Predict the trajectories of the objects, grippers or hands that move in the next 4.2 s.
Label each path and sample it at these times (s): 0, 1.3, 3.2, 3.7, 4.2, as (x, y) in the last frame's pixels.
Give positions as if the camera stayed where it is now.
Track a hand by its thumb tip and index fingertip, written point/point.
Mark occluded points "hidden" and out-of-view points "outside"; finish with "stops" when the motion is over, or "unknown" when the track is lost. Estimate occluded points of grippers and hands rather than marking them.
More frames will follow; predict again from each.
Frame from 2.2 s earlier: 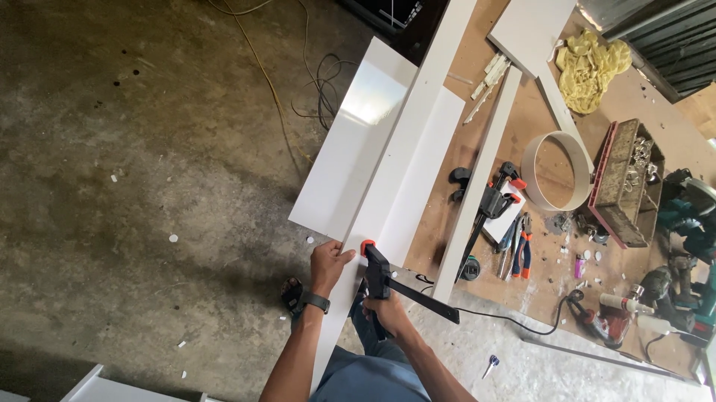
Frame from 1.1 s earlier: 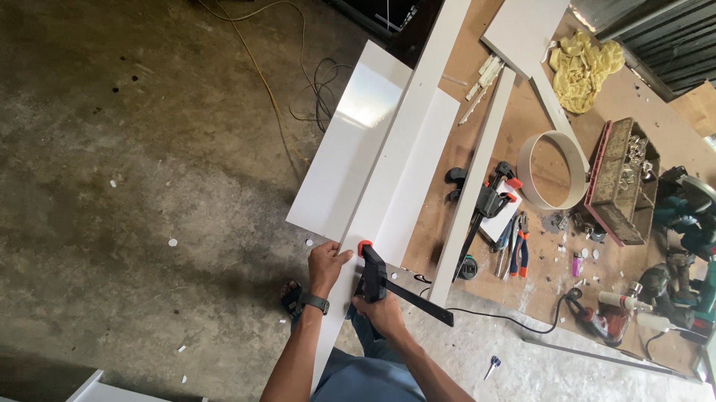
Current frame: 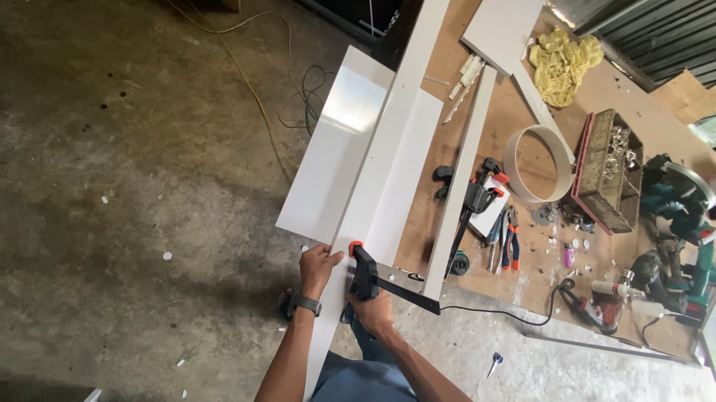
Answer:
right hand: (350, 295)/(355, 302) (346, 310)/(351, 310) (477, 222)/(506, 207) (484, 260)/(493, 259) (496, 396)/(506, 394)

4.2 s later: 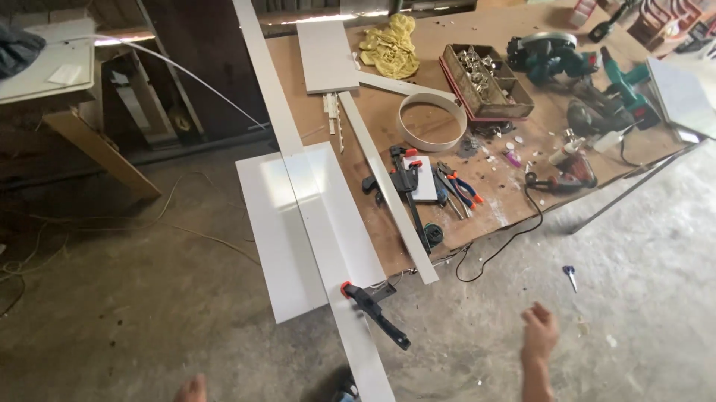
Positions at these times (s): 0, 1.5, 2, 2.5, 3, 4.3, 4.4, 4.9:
black bar clamp with orange pads: (404, 182) (403, 181) (432, 161) (389, 101) (290, 124) (288, 124) (286, 124) (283, 128)
long white straightedge board: (304, 186) (291, 164) (286, 165) (286, 170) (279, 174) (278, 175) (278, 177) (275, 172)
left hand: (199, 354)/(194, 370) (285, 144)/(280, 160) (278, 147)/(270, 162) (274, 151)/(264, 168) (269, 151)/(266, 167) (265, 155)/(272, 161) (265, 156)/(272, 162) (261, 150)/(274, 148)
right hand: (528, 311)/(535, 304) (405, 178)/(419, 191) (445, 155)/(454, 158) (406, 96)/(386, 101) (305, 123)/(286, 128) (297, 128)/(281, 126) (296, 127)/(282, 125) (291, 132)/(275, 131)

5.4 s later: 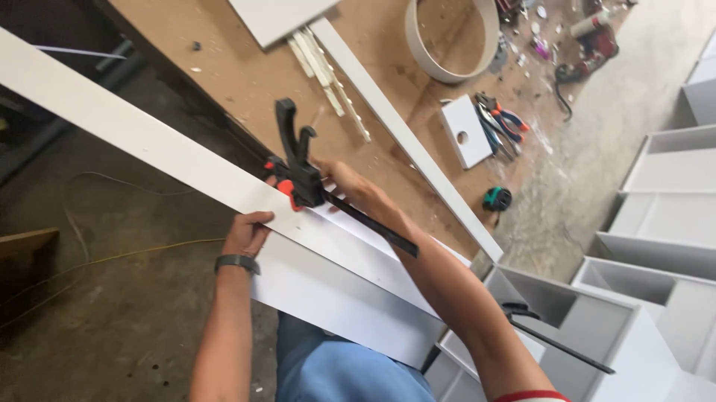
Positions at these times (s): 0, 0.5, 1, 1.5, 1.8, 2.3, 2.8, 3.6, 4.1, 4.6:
long white straightedge board: (308, 230) (307, 230) (314, 233) stops
left hand: (269, 216)/(271, 183) (273, 217)/(275, 184) (280, 218)/(282, 206) (287, 207)/(290, 212) (280, 210)/(282, 207) (285, 207)/(283, 233) (283, 209)/(277, 236) (282, 211)/(273, 237) (281, 213)/(283, 226) (275, 211)/(282, 210)
right hand: (321, 173)/(303, 170) (287, 151)/(289, 159) (279, 165)/(287, 168) (284, 171)/(279, 140) (281, 152)/(279, 130) (279, 148)/(274, 127) (276, 148)/(273, 128) (276, 147)/(276, 127) (275, 141)/(282, 130) (269, 139)/(278, 126)

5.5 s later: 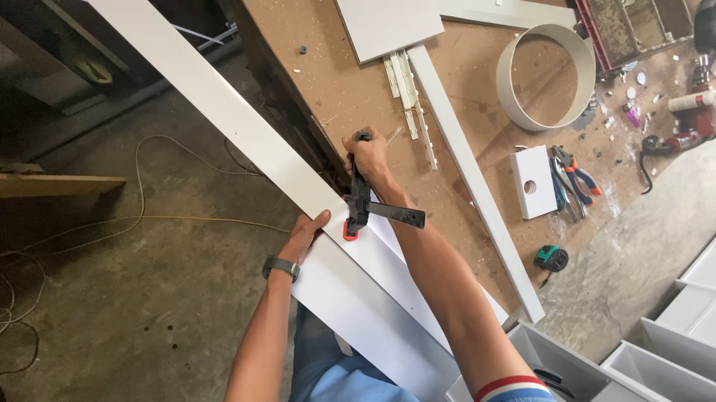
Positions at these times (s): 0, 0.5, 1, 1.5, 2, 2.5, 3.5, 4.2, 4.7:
black bar clamp with orange pads: (546, 379) (546, 379) (546, 379) (546, 379) (546, 379) (546, 379) (546, 379) (546, 379) (513, 366)
long white straightedge board: (358, 248) (356, 247) (357, 247) (367, 260) (409, 289) (428, 307) (421, 303) (404, 280) (407, 294)
large glossy white panel: (395, 301) (395, 301) (395, 301) (395, 301) (426, 331) (445, 345) (436, 338) (419, 318) (420, 329)
left hand: (329, 212)/(330, 224) (327, 211)/(329, 220) (327, 212)/(326, 212) (275, 242)/(264, 236) (410, 371)/(406, 355) (433, 371)/(425, 359) (438, 375)/(441, 352) (447, 357)/(451, 340) (478, 363)/(465, 345)
right hand: (342, 139)/(353, 141) (339, 135)/(353, 132) (343, 137)/(353, 140) (429, 285)/(434, 272) outside/(542, 400) (508, 396)/(536, 373) (528, 401)/(523, 383) (563, 378)/(554, 349) (515, 382)/(503, 355)

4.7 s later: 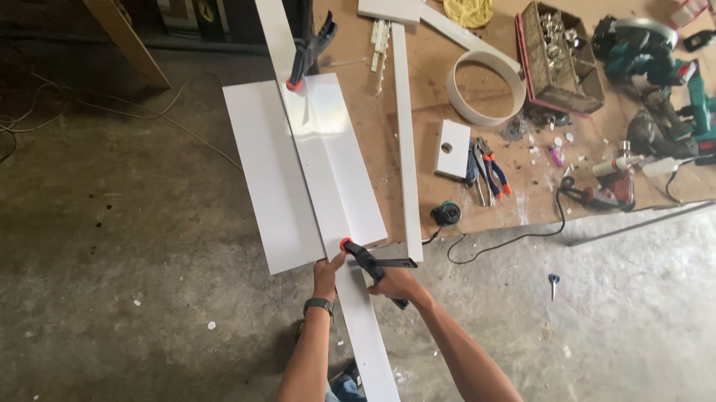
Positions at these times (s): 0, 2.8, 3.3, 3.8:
black bar clamp with orange pads: (373, 265) (328, 286) stops
long white straightedge board: (309, 140) (262, 149) stops
large glossy white panel: (305, 174) (262, 188) stops
teal and silver circular saw: hidden (614, 27) outside (673, 400)
right hand: (370, 292)/(373, 271) (606, 35)/(608, 7) outside outside/(653, 349)

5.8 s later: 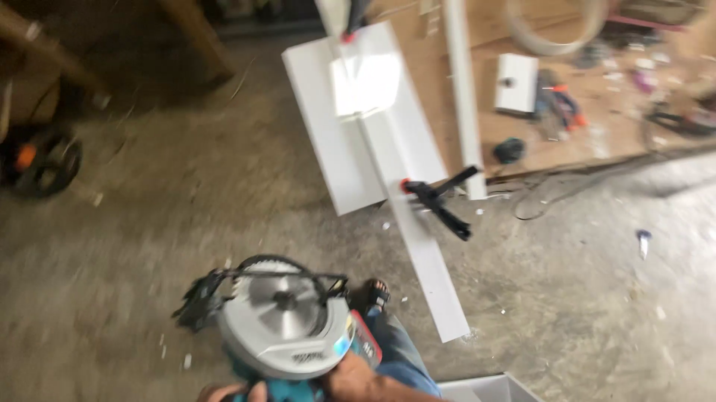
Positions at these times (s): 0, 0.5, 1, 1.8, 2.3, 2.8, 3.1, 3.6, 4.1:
teal and silver circular saw: (282, 318) (458, 305) (670, 288) (600, 107) (625, 75) (596, 91) (600, 83) (616, 72) (622, 73)
coil of white edge banding: (555, 17) (555, 17) (555, 17) (555, 17) (555, 17) (555, 17) (555, 17) (555, 17) (570, 68)

